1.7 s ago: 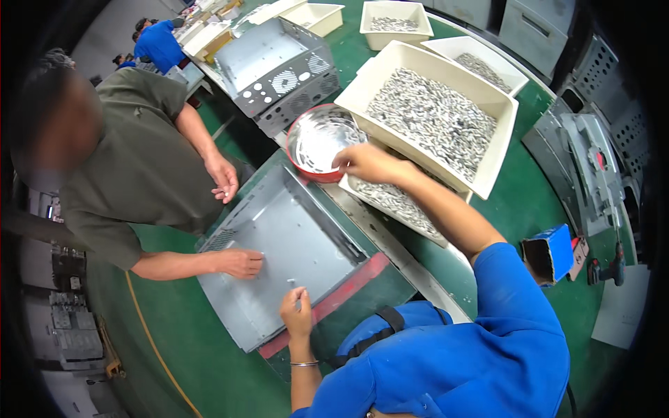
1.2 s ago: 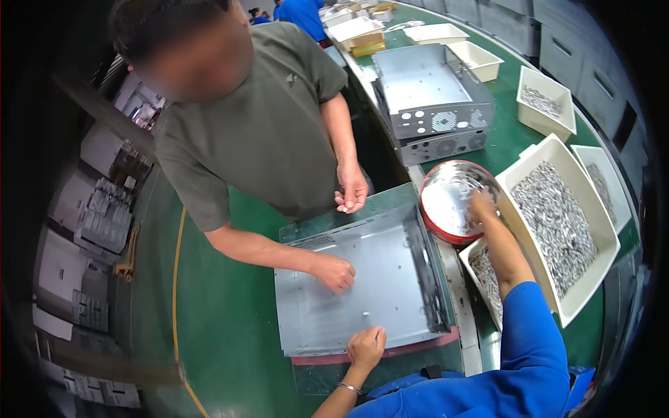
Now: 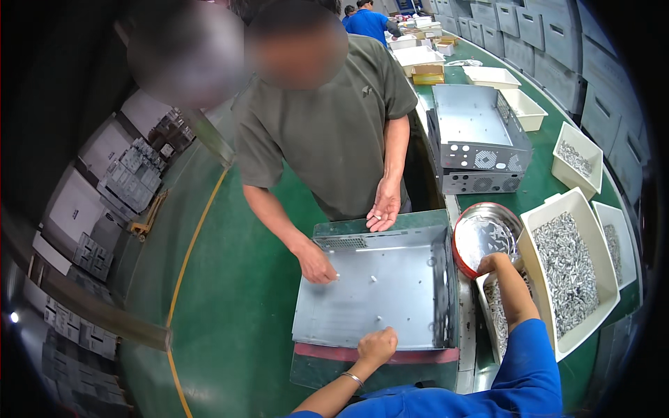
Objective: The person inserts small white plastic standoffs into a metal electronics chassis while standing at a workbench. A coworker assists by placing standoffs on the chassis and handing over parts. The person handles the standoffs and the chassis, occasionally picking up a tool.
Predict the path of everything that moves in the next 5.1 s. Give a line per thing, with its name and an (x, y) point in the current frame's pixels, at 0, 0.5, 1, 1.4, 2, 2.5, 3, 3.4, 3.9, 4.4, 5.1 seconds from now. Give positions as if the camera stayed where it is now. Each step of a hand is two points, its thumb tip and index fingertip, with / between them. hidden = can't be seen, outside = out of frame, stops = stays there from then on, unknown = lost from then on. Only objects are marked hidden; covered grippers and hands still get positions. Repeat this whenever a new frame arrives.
gray metal chassis: (374, 289) (374, 289) (374, 289) (374, 289) (379, 291) (378, 297) (385, 300) stops
handful of white plastic standoffs: hidden hidden (491, 239) (496, 241) (458, 326) (416, 357) (400, 361) (406, 372) (413, 374) (428, 386) (434, 393)
left hand: (394, 334)/(390, 336) (393, 334)/(389, 336) (393, 334)/(389, 336) (392, 333)/(387, 336) (386, 348)/(385, 341) (386, 354)/(382, 353) (382, 357)/(383, 354) (403, 361)/(404, 363) (411, 364)/(410, 364) (440, 333)/(440, 332) (444, 334)/(444, 334)
right hand: (483, 278)/(488, 271) (470, 268)/(467, 267) (489, 227)/(489, 234) (501, 225)/(492, 226) (464, 305)/(459, 319) (421, 343)/(411, 349) (404, 346)/(391, 342) (413, 353)/(399, 346) (423, 357)/(410, 349) (438, 370)/(429, 368) (446, 378)/(436, 377)

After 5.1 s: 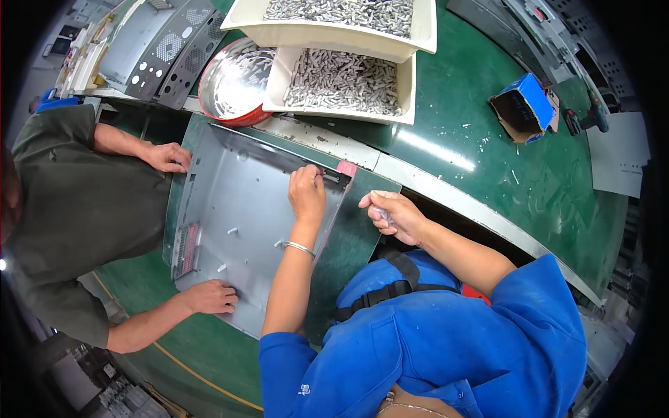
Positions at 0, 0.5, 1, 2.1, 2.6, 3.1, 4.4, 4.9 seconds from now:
handful of white plastic standoffs: (384, 215) (385, 210) (381, 203) (381, 201) (390, 197) (390, 197) (393, 199) (390, 194)
left hand: (317, 174)/(318, 175) (319, 177)/(318, 176) (331, 182)/(328, 176) (314, 193)/(315, 191) (332, 182)/(331, 180) stops
right hand: (372, 195)/(364, 206) (374, 188)/(370, 202) (373, 181)/(362, 191) (370, 187)/(349, 186) (379, 182)/(372, 186) (382, 178)/(374, 187) (384, 182)/(380, 185) (387, 178)/(375, 183)

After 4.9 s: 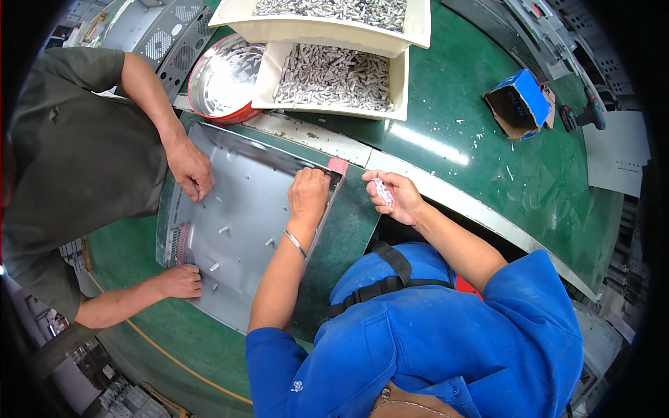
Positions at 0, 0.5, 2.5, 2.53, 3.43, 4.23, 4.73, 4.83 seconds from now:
handful of white plastic standoffs: (383, 191) (384, 193) (372, 214) (375, 213) (392, 190) (391, 191) (381, 193) (380, 192)
left hand: (327, 178)/(322, 178) (324, 180)/(322, 177) (323, 202)/(323, 196) (311, 196)/(310, 191) (323, 184)/(323, 182) stops
right hand: (380, 175)/(367, 180) (378, 179)/(362, 179) (360, 194)/(371, 218) (362, 190)/(371, 214) (378, 170)/(383, 184) (379, 174)/(377, 184) (374, 177)/(367, 183) (373, 175)/(365, 185)

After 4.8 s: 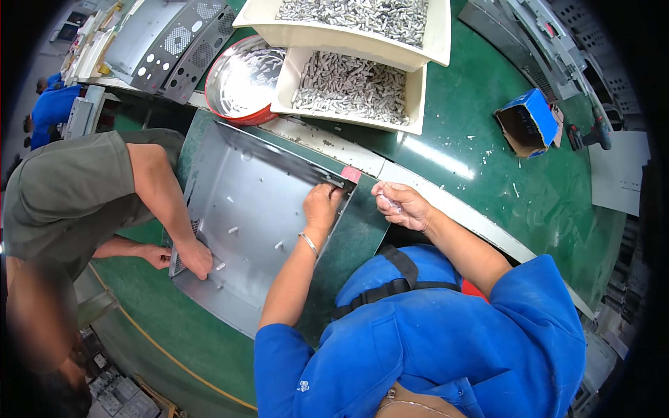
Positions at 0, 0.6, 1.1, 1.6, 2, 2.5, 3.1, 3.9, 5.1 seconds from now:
handful of white plastic standoffs: (391, 203) (364, 223) (357, 206) (359, 203) (356, 202) (376, 185) (380, 182) (364, 164) (340, 172)
left hand: (339, 190)/(335, 190) (352, 214)/(350, 207) (341, 201)/(338, 196) (325, 199)/(322, 195) (327, 198)/(325, 194) (330, 196)/(329, 188) (334, 201)/(334, 195) (341, 204)/(335, 201) (330, 212)/(319, 208)
right hand: (386, 185)/(377, 195) (352, 195)/(350, 218) (345, 183)/(345, 201) (338, 188)/(334, 199) (337, 187)/(338, 202) (360, 170)/(359, 181) (365, 170)/(365, 179) (362, 163)/(357, 162) (326, 175)/(328, 179)

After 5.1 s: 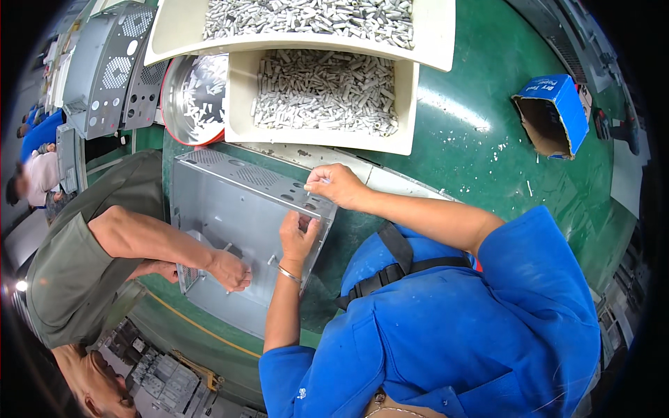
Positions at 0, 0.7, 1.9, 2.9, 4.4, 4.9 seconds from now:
handful of white plastic standoffs: (323, 181) (318, 183) (327, 176) hidden (335, 193) (336, 186)
left hand: (318, 220)/(307, 216) (321, 219)/(307, 221) (328, 214)/(314, 202) (330, 210)/(316, 200) (305, 243)/(305, 238) (307, 244)/(306, 239)
right hand: (307, 189)/(310, 189) (300, 189)/(312, 191) (313, 184)/(322, 186) (318, 178)/(331, 186) (332, 195)/(329, 197) (325, 194)/(330, 195)

